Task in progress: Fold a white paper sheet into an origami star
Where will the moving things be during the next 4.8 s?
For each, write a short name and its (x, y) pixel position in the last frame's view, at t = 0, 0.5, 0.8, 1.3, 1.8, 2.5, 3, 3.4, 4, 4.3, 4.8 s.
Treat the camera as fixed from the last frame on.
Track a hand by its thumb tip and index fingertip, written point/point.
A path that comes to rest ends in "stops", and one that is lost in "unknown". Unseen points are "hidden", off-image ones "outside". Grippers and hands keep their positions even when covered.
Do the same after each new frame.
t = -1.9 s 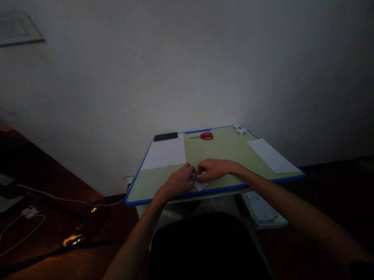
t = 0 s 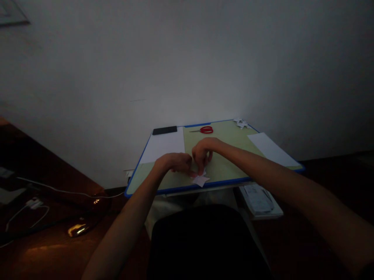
white folded paper origami: (200, 178) (199, 180) (197, 179) (196, 164) (203, 164) (201, 170) (202, 175) (203, 177) (205, 179) (209, 180) (210, 182)
left hand: (194, 178)/(189, 174) (194, 178)/(192, 177) (197, 176)/(194, 176) (196, 167)/(193, 160) (202, 167)/(199, 162) (200, 171)/(199, 165) (210, 182)/(208, 170) (209, 180)/(213, 173) (211, 179)/(215, 175) (214, 181)/(219, 177) (215, 183)/(220, 178)
right hand: (201, 179)/(201, 170) (203, 178)/(199, 175) (199, 179)/(198, 174) (197, 165)/(199, 161) (205, 167)/(210, 153) (210, 174)/(212, 164) (215, 179)/(217, 175) (217, 176)/(216, 175) (214, 174)/(217, 166) (217, 174)/(220, 169) (217, 175)/(217, 174)

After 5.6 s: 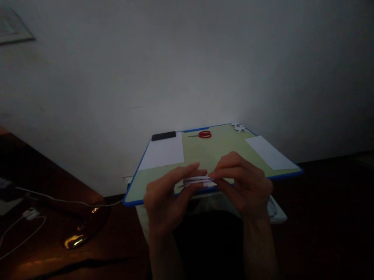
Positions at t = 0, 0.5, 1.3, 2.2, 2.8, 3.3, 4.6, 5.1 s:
white folded paper origami: (200, 182) (206, 180) (207, 183) (209, 189) (213, 190) (209, 187) (208, 183) (204, 186)
left hand: (203, 183)/(200, 165) (198, 187)/(197, 174) (207, 188)/(206, 178) (210, 194)/(209, 187) (208, 197)/(211, 199) (204, 190)/(208, 194) (204, 185)/(197, 183) (204, 191)/(182, 186)
right hand: (211, 180)/(210, 173) (214, 176)/(215, 172) (216, 178)/(216, 175) (213, 189)/(215, 180) (217, 189)/(219, 180) (217, 186)/(217, 177) (216, 183)/(216, 176) (212, 189)/(212, 180)

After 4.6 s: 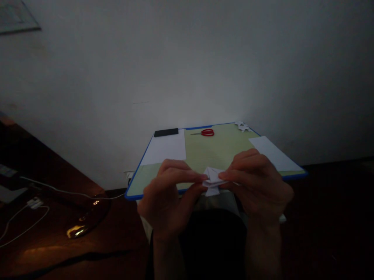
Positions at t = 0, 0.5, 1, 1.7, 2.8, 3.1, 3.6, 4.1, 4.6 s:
white folded paper origami: (213, 180) (208, 183) (210, 185) (211, 184) (211, 189) (210, 186) (214, 184) (213, 187) (211, 185)
left hand: (208, 182)/(202, 179) (208, 188)/(186, 182) (211, 190)/(207, 187) (211, 187)/(207, 185) (213, 189)/(217, 182) (215, 188)/(217, 182) (209, 191)/(208, 184) (215, 199)/(211, 185) (213, 198)/(212, 175)
right hand: (220, 181)/(221, 173) (216, 186)/(217, 177) (216, 185)/(217, 176) (217, 183)/(220, 174) (215, 187)/(218, 178) (214, 185)/(217, 176) (222, 185)/(223, 180) (224, 186)/(221, 184) (223, 185)/(224, 183)

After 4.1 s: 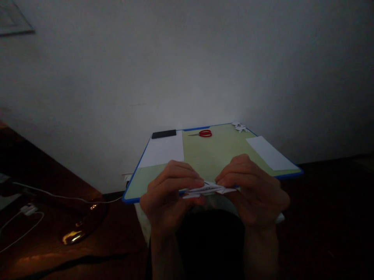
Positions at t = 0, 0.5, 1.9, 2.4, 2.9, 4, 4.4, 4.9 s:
white folded paper origami: (210, 189) (208, 187) (199, 168) (200, 167) (201, 161) (207, 166) stops
left hand: (212, 201)/(208, 187) (211, 199)/(209, 177) (203, 169)/(202, 168) (202, 170)/(198, 171) (203, 166)/(197, 161) (192, 165)/(194, 167) (202, 168)/(200, 161) (197, 164)/(200, 165)
right hand: (221, 188)/(218, 186) (220, 187)/(221, 184) (205, 171)/(205, 169) (206, 168)/(208, 165) (208, 163)/(210, 160) (208, 170)/(208, 165) stops

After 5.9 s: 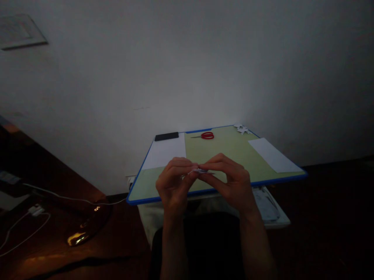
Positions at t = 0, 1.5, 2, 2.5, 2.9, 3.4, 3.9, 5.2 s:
left hand: (197, 172)/(197, 172) (195, 167)/(196, 167) (194, 167)/(195, 165) (190, 165)/(190, 158) (185, 170)/(186, 169) (185, 170)/(186, 170) (185, 169)/(187, 170) (177, 166)/(179, 166)
right hand: (199, 176)/(198, 169) (205, 173)/(205, 172) (202, 176)/(202, 173) (203, 169)/(195, 163) (211, 171)/(202, 169) (216, 172)/(207, 167) (219, 176)/(209, 171) (213, 170)/(203, 165)

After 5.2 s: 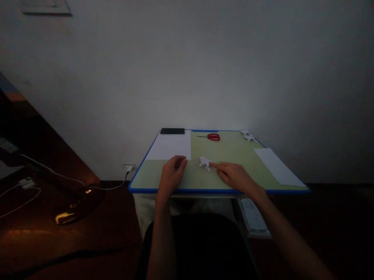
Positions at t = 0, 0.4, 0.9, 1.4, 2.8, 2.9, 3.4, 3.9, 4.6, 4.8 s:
white folded paper origami: (205, 163) (198, 160) (197, 156) (209, 159) (209, 159) (209, 159) (213, 159) (224, 153) stops
left hand: (186, 160)/(187, 160) (184, 159)/(185, 158) (184, 160)/(185, 159) (184, 159)/(185, 159) (187, 162)/(189, 162) (191, 164)/(196, 163) (200, 162)/(208, 156) (200, 162)/(205, 159) (203, 160)/(210, 157) (203, 160)/(209, 157)
right hand: (219, 170)/(209, 164) (215, 168)/(207, 160) (212, 168)/(202, 164) (212, 169)/(204, 163) (212, 149)/(208, 149) (217, 148)/(212, 148) (236, 167)/(233, 168) stops

